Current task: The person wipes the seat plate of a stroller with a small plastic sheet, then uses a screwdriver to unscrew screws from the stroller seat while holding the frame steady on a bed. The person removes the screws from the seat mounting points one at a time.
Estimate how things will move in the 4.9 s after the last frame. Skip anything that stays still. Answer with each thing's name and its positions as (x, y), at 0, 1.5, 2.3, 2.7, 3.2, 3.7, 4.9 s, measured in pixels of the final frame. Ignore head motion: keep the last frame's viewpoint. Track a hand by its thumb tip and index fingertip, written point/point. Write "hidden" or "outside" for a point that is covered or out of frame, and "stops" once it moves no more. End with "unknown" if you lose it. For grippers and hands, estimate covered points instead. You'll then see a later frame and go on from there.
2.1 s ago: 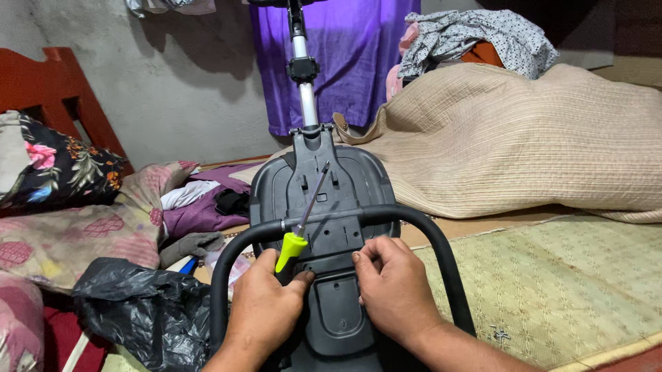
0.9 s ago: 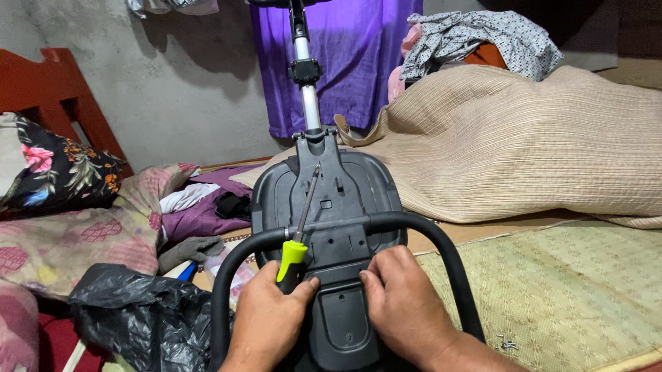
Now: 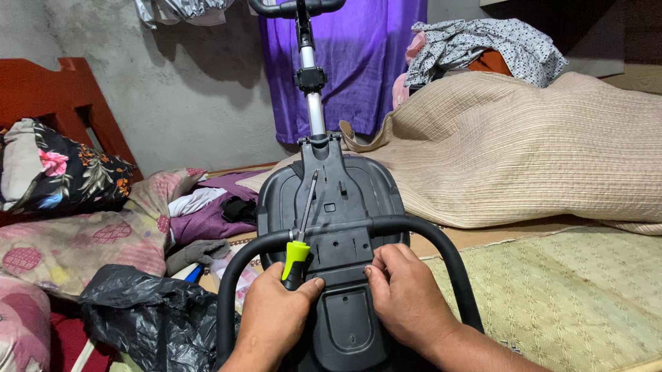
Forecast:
green and black screwdriver: (297, 253) (299, 252) (300, 253) (300, 252) (301, 260) (322, 278) (309, 222)
left hand: (322, 280)/(301, 281) (321, 279)/(304, 282) (323, 279)/(305, 281) (323, 277)/(305, 280) (313, 283)/(286, 272) (317, 325)/(308, 295) (307, 216)/(287, 186)
right hand: (369, 269)/(377, 268) (368, 247)/(372, 244) (364, 252)/(368, 246) stops

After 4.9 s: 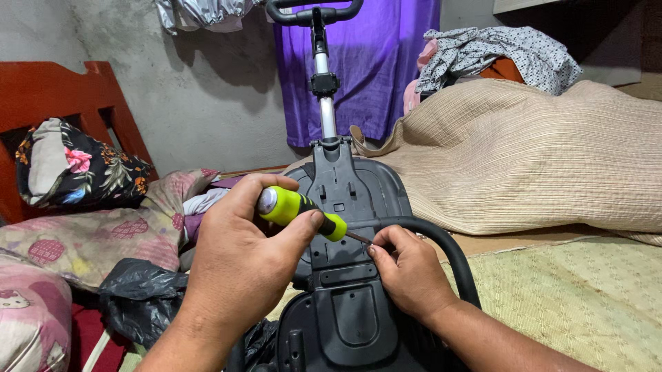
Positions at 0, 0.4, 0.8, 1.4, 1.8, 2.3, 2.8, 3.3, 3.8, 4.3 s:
green and black screwdriver: (321, 221) (323, 221) (327, 220) (329, 221) (328, 218) (328, 213) (362, 197) (366, 200) (358, 189) (363, 192)
left hand: (319, 215)/(300, 186) (321, 214)/(304, 186) (328, 220)/(308, 190) (330, 220)/(313, 194) (328, 218)/(313, 192) (327, 209)/(317, 177) (385, 207)/(378, 165) (383, 219)/(383, 174) (392, 189)/(368, 175) (389, 204)/(373, 171)
right hand: (371, 250)/(376, 246) (371, 252)/(376, 247) (373, 253)/(376, 246) (372, 252)/(376, 247) (373, 252)/(378, 247) (372, 251)/(376, 247) (375, 253)/(376, 244) (369, 241)/(368, 230) (366, 237)/(365, 226) (361, 235)/(361, 223)

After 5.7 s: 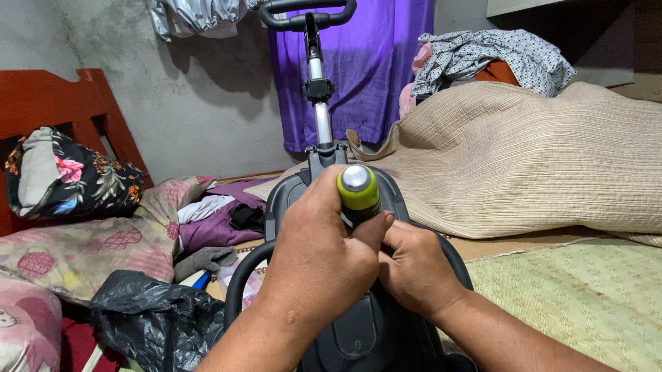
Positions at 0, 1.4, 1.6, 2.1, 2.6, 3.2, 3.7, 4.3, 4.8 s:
left hand: (385, 219)/(363, 194) (370, 224)/(352, 200) (363, 228)/(358, 208) (363, 221)/(355, 198) (372, 228)/(355, 206) (376, 221)/(362, 209) (389, 217)/(365, 209) (386, 215)/(359, 205) (377, 220)/(366, 210)
right hand: (362, 246)/(363, 240) (369, 246)/(369, 260) (372, 248)/(370, 258) (362, 250)/(353, 238) (363, 252)/(358, 240) (361, 244)/(362, 237) (360, 244)/(364, 241) stops

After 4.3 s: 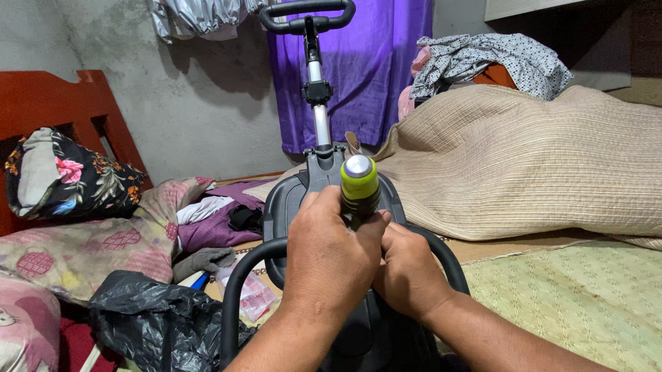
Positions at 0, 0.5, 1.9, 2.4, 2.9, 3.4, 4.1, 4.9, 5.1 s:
green and black screwdriver: (360, 200) (365, 202) (366, 197) (363, 215) (361, 206) (371, 206) (363, 204) (369, 207) (369, 208)
left hand: (384, 216)/(357, 206) (374, 222)/(364, 211) (379, 213)/(365, 187) (398, 219)/(364, 206) (391, 207)/(357, 190) (402, 210)/(368, 191) (385, 215)/(359, 193) (381, 226)/(372, 207) (380, 227)/(373, 211)
right hand: (360, 255)/(361, 243) (358, 256)/(361, 246) (372, 235)/(351, 210) (380, 215)/(377, 227) (377, 230)/(362, 230) (383, 208)/(363, 205) (366, 234)/(363, 213) (367, 244)/(370, 217) (370, 240)/(379, 219)

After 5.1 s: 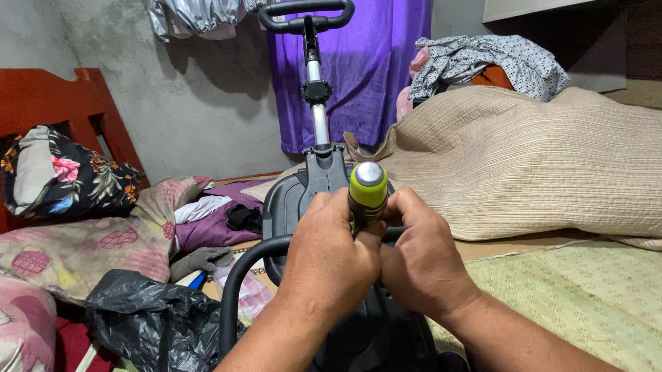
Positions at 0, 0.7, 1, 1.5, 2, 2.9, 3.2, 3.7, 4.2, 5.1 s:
left hand: (378, 226)/(371, 211) (388, 227)/(377, 211) (383, 225)/(379, 213) (383, 213)/(357, 204) (385, 220)/(372, 206) (382, 224)/(368, 202) (377, 221)/(367, 206) (376, 222)/(370, 204) (378, 220)/(378, 191) (379, 219)/(382, 205)
right hand: (368, 239)/(377, 218) (379, 226)/(387, 216) (365, 246)/(366, 211) (366, 238)/(358, 212) (367, 231)/(366, 216) (366, 244)/(360, 212) (366, 229)/(370, 212) (363, 237)/(374, 219) (360, 241)/(361, 194) (371, 239)/(364, 205)

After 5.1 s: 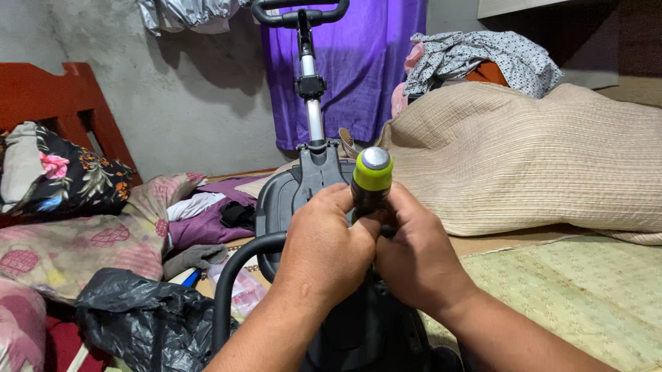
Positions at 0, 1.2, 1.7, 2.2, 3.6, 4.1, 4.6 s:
green and black screwdriver: (369, 195) (369, 200) (332, 189) (309, 233) (337, 272) stops
left hand: (374, 215)/(377, 201) (375, 216)/(366, 203) (361, 199)/(353, 181) (330, 234)/(305, 237) (347, 279)/(325, 275) stops
right hand: (365, 235)/(359, 201) (368, 230)/(357, 206) (363, 237)/(372, 192) (418, 237)/(415, 231) (482, 361)/(488, 363) (479, 358)/(478, 358) (469, 351)/(477, 358)

